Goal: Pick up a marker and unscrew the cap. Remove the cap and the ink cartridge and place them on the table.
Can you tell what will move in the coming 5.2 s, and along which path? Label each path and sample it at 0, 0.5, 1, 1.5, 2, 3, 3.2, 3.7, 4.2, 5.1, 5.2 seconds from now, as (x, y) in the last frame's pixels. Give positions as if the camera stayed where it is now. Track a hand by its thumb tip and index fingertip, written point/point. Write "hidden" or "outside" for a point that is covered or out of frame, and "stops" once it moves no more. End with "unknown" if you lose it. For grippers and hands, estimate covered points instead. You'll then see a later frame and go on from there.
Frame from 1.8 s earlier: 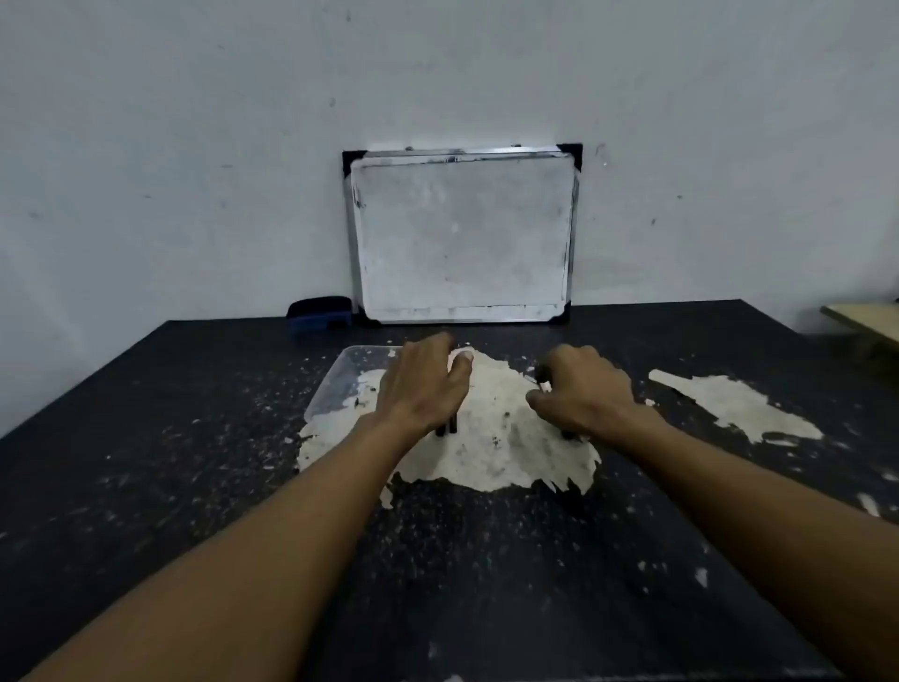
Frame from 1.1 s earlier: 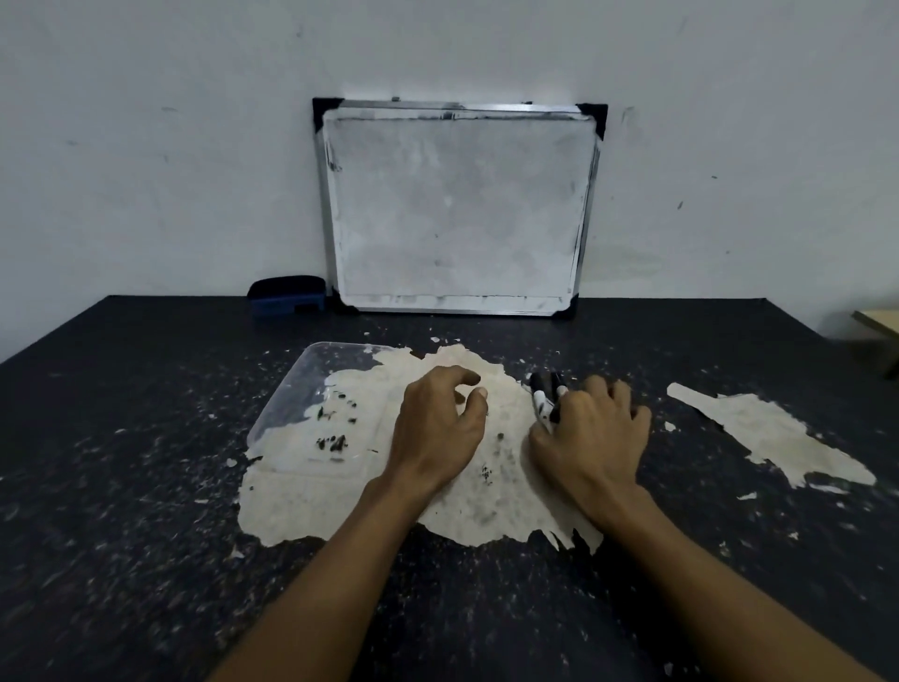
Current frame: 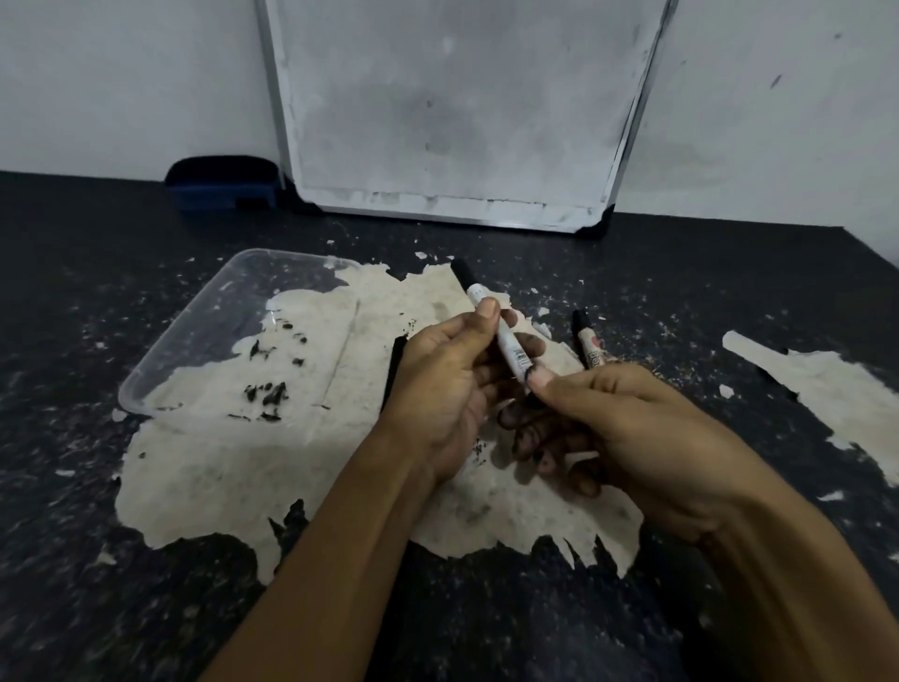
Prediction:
white marker with black cap: (499, 326) (500, 322) (492, 304) (456, 299) (406, 265) (451, 282) (441, 273) (442, 267) (411, 264) outside outside
black end cap: (547, 401) (541, 401) (536, 401) (569, 358) (545, 392) hidden hidden hidden hidden (547, 403) (547, 403)
black ink cartridge: hidden hidden hidden hidden hidden hidden hidden (509, 359) (485, 360) (274, 300) (261, 319)
left hand: (494, 304)/(518, 326) (524, 336)/(526, 324) (548, 321)/(525, 318) (492, 293)/(496, 303) (412, 241)/(433, 253) (494, 321)/(478, 296) (490, 309)/(469, 290) (485, 293)/(465, 283) (459, 283)/(437, 273) (43, 184)/(18, 197) (22, 198)/outside
right hand: (522, 374)/(508, 442) (524, 388)/(529, 442) (498, 397)/(539, 440) (545, 370)/(557, 366) (526, 377)/(571, 393) (525, 331)/(461, 356) (520, 330)/(458, 357) (518, 333)/(471, 356) (487, 382)/(479, 380) (274, 333)/(273, 301) (267, 340)/(260, 322)

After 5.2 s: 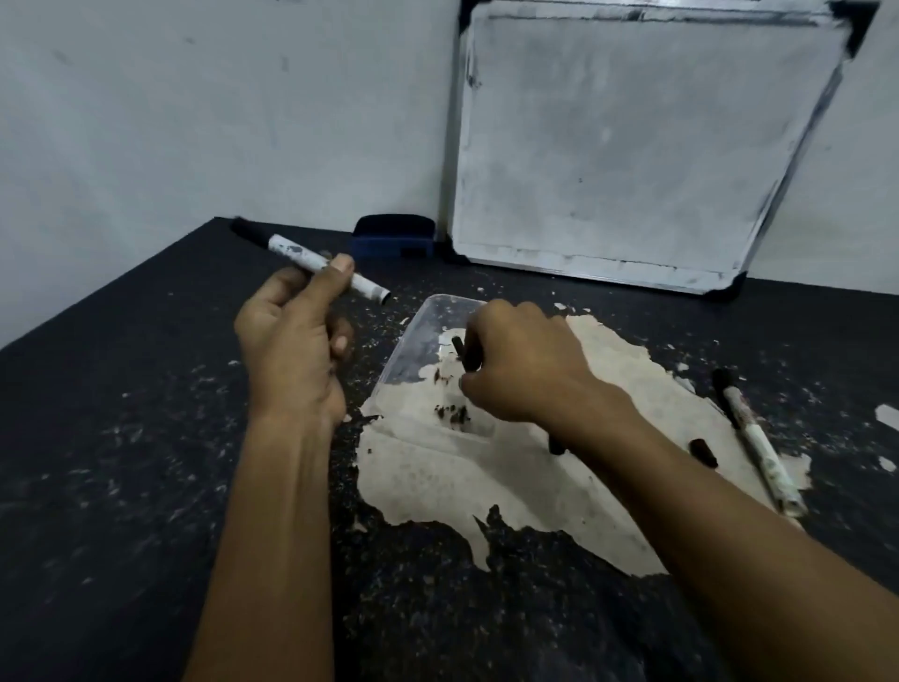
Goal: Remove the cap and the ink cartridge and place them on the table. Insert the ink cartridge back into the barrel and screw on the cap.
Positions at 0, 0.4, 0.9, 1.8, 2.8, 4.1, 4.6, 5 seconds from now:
white marker with black cap: (309, 260) (313, 277) (451, 290) (583, 332) (651, 463) (648, 459) (655, 467) (658, 468)
black end cap: (702, 453) (702, 453) (702, 453) (702, 453) (702, 453) (725, 434) (728, 379) (712, 391)
black ink cartridge: (462, 353) (441, 384) (451, 395) stops
black ink cartridge: (578, 431) (578, 431) (578, 431) (595, 438) (723, 348) hidden hidden hidden
left hand: (349, 259)/(340, 269) (350, 276)/(341, 280) (472, 284)/(424, 216) (607, 333)/(616, 327) (688, 476)/(665, 490) (682, 460)/(675, 477) (686, 480)/(676, 487) (688, 483)/(668, 492)
right hand: (470, 370)/(468, 356) (447, 382)/(455, 376) (596, 413)/(583, 406) (596, 432)/(582, 426) (746, 335)/(767, 302) (682, 438)/(714, 435) (738, 386)/(741, 365) (727, 387)/(723, 362)

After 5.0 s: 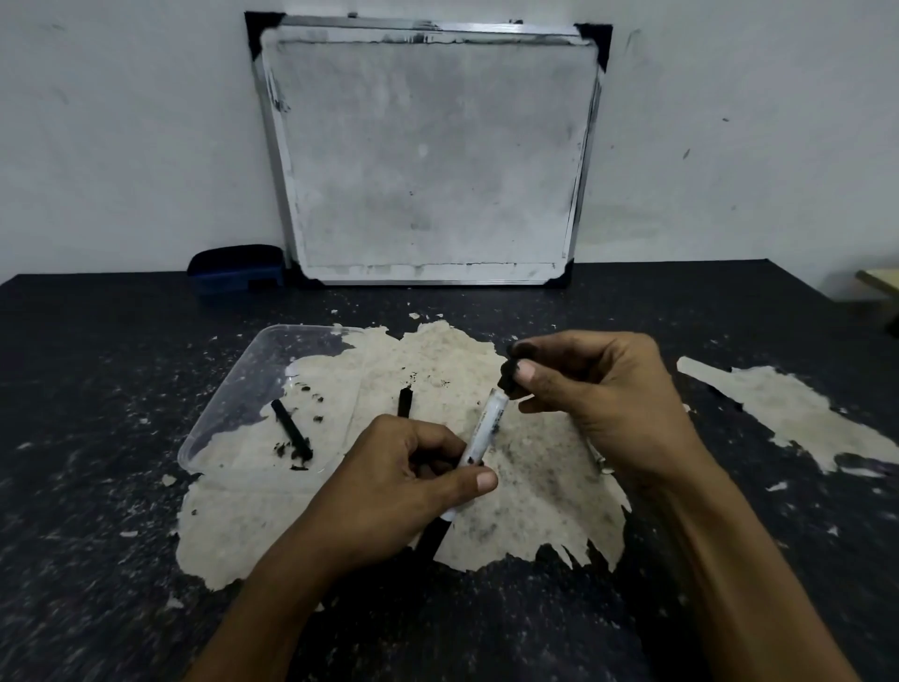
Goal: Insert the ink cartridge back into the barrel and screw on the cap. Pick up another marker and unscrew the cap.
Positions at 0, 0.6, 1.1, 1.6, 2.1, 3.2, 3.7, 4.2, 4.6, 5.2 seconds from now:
white marker with black cap: (471, 461) (440, 453) (422, 458) (445, 464) (445, 443) (623, 385) stops
marker with worn label: (540, 389) (540, 389) (540, 389) (540, 389) (540, 389) (540, 389) (595, 403) (545, 414) (559, 431) (554, 460)
black end cap: (510, 378) (494, 360) (496, 372) (502, 370) hidden hidden hidden hidden hidden hidden
ink-stained white end plug: (607, 465) (607, 465) (607, 465) (607, 465) (607, 465) (607, 465) (604, 423) (602, 371) hidden hidden
left hand: (496, 470)/(485, 482) (485, 447)/(483, 475) (491, 455)/(487, 481) (497, 446)/(498, 474) (469, 389)/(500, 427) (440, 372)/(487, 410) (454, 386)/(483, 405) (533, 448)/(521, 390) (524, 455)/(520, 411) (516, 448)/(537, 463)
right hand: (518, 373)/(513, 350) (504, 369)/(487, 354) (498, 384)/(497, 376) (503, 375)/(510, 367) (516, 430)/(497, 396) (613, 400)/(640, 387) (580, 409)/(604, 415) (550, 379)/(535, 403) (578, 347)/(607, 438) (565, 365)/(587, 435)

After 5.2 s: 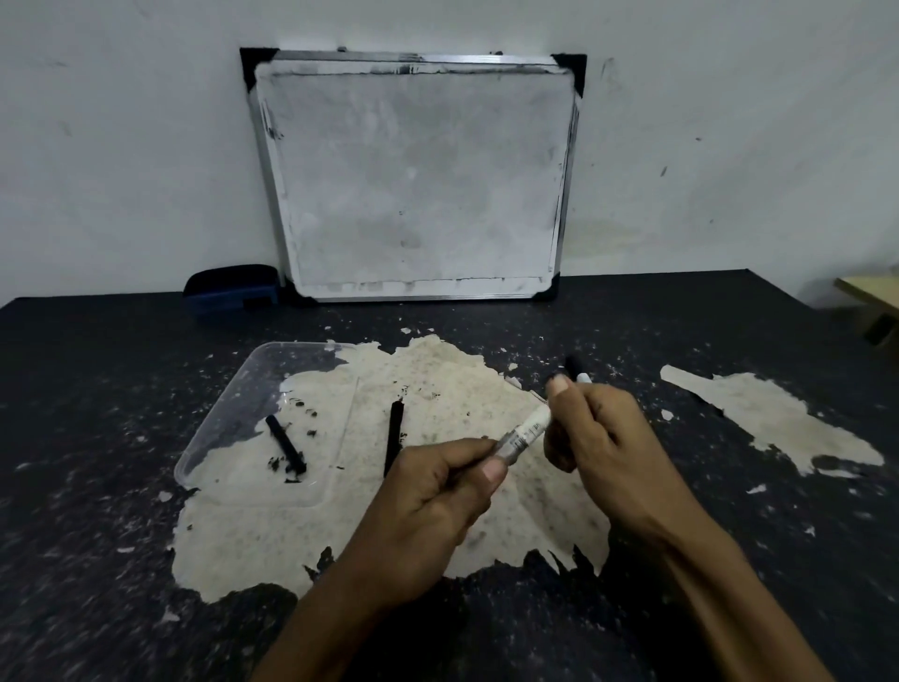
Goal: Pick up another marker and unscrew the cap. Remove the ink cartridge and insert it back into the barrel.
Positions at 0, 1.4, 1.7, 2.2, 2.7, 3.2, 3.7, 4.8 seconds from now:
marker with worn label: (499, 456) (435, 453) (442, 434) (444, 445) (442, 431) (440, 434) (402, 397) (414, 419)
left hand: (500, 456)/(521, 471) (436, 460)/(472, 430) (425, 442)/(401, 391) (439, 411)/(429, 394) (446, 405)/(432, 378) (442, 409)/(424, 382) (376, 362)/(359, 358) (394, 372)/(382, 363)
right hand: (546, 375)/(567, 442) (561, 447)/(556, 434) (552, 445)/(555, 430) (541, 424)/(558, 396) (523, 427)/(532, 405) (516, 441)/(511, 421) (490, 481)/(479, 436) (495, 550)/(421, 494)

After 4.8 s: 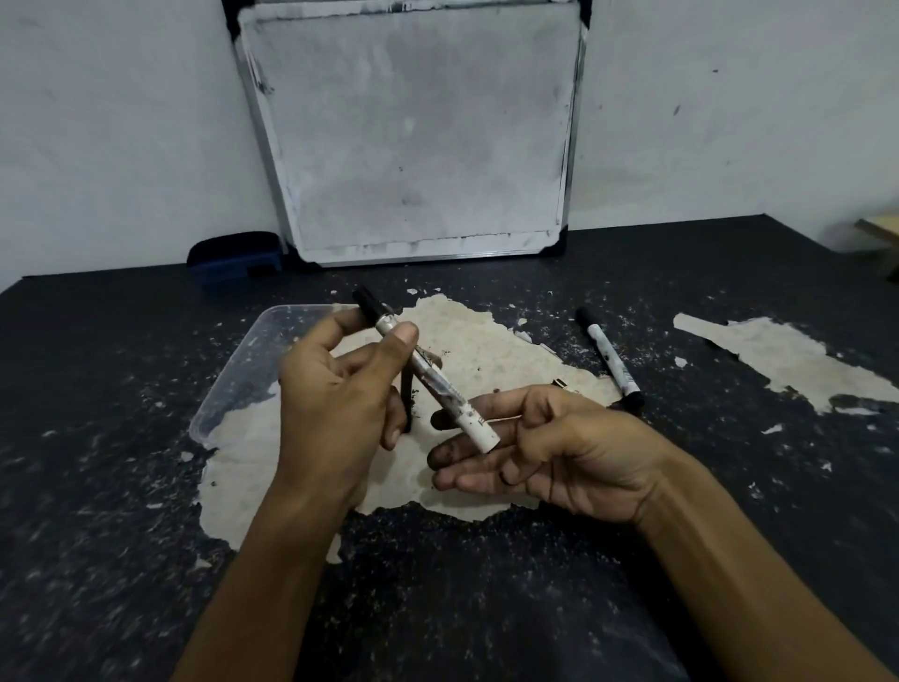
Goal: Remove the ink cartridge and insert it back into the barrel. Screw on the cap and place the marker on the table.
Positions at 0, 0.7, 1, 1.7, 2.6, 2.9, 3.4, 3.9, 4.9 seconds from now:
marker with worn label: (426, 370) (418, 373) (432, 389) (392, 349) (344, 324) (262, 309) (85, 342) (106, 341) (180, 324)
black ink cartridge: (406, 398) (406, 398) (406, 398) (406, 398) (406, 398) (406, 398) hidden hidden (385, 364)
black ink cartridge: hidden hidden hidden (480, 433) (458, 393) (461, 356) (329, 350) (317, 365) (337, 364)
left hand: (403, 322)/(391, 315) (406, 325)/(388, 322) (421, 332)/(406, 336) (371, 301)/(353, 302) (317, 277)/(287, 285) (213, 269)/(199, 284) (13, 324)/(38, 349) (31, 327)/(58, 349) (129, 308)/(145, 334)
right hand: (512, 491)/(436, 440) (491, 503)/(435, 446) (493, 524)/(413, 441) (475, 457)/(449, 432) (462, 409)/(457, 400) (507, 389)/(502, 377) (318, 353)/(323, 348) (307, 370)/(314, 361) (397, 374)/(410, 387)

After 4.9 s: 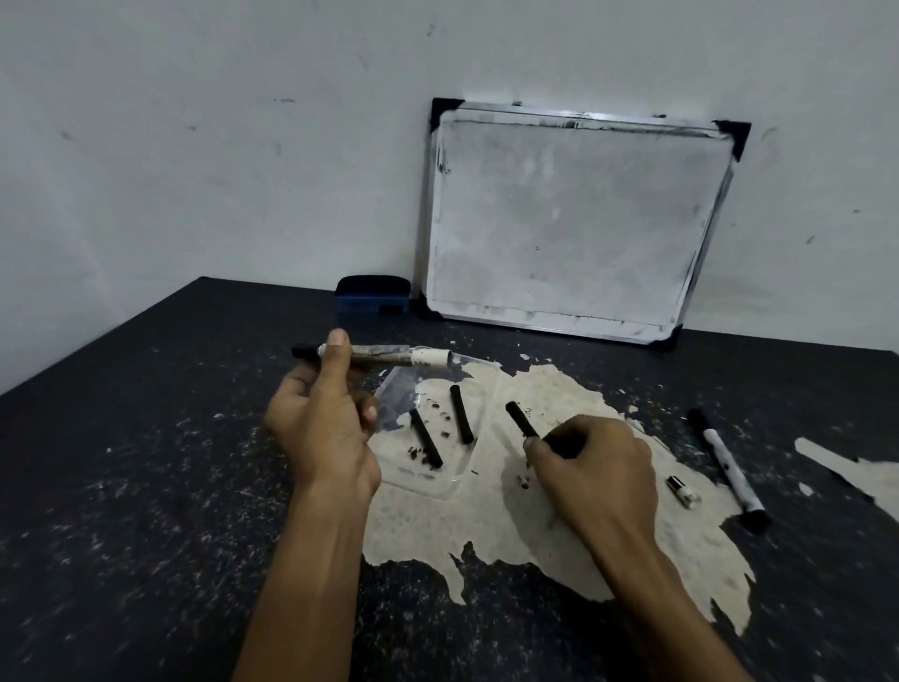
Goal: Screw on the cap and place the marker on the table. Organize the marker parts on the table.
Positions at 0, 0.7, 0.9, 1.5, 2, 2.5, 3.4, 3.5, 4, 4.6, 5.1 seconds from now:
marker with worn label: (372, 354) (363, 353) (362, 351) (367, 349) (446, 336) (605, 411) (630, 461) (633, 462) (636, 462) (644, 461) (648, 469)
ink-stained white end plug: (681, 491) (681, 491) (681, 491) (681, 491) (681, 491) (681, 491) (680, 475) (690, 450) (724, 391) (695, 398) (700, 409)
black ink cartridge: (524, 425) (460, 382) (460, 381) (458, 367) (542, 291) (675, 308) hidden hidden hidden hidden hidden
left hand: (341, 334)/(346, 357) (332, 333)/(346, 367) (329, 330)/(343, 360) (340, 326)/(345, 349) (424, 332)/(452, 340) (624, 432)/(609, 409) (638, 485)/(634, 467) (644, 492)/(632, 465) (649, 497)/(631, 466) (644, 499)/(633, 468) (646, 503)/(638, 475)
right hand: (531, 436)/(541, 452) (475, 409)/(488, 399) (477, 406)/(484, 396) (473, 384)/(476, 356) (527, 313)/(546, 259) (664, 332)/(668, 285) (669, 477)/(680, 469) (678, 460)/(691, 433) (728, 401)/(744, 370) (680, 418)/(692, 379) (704, 422)/(700, 401)

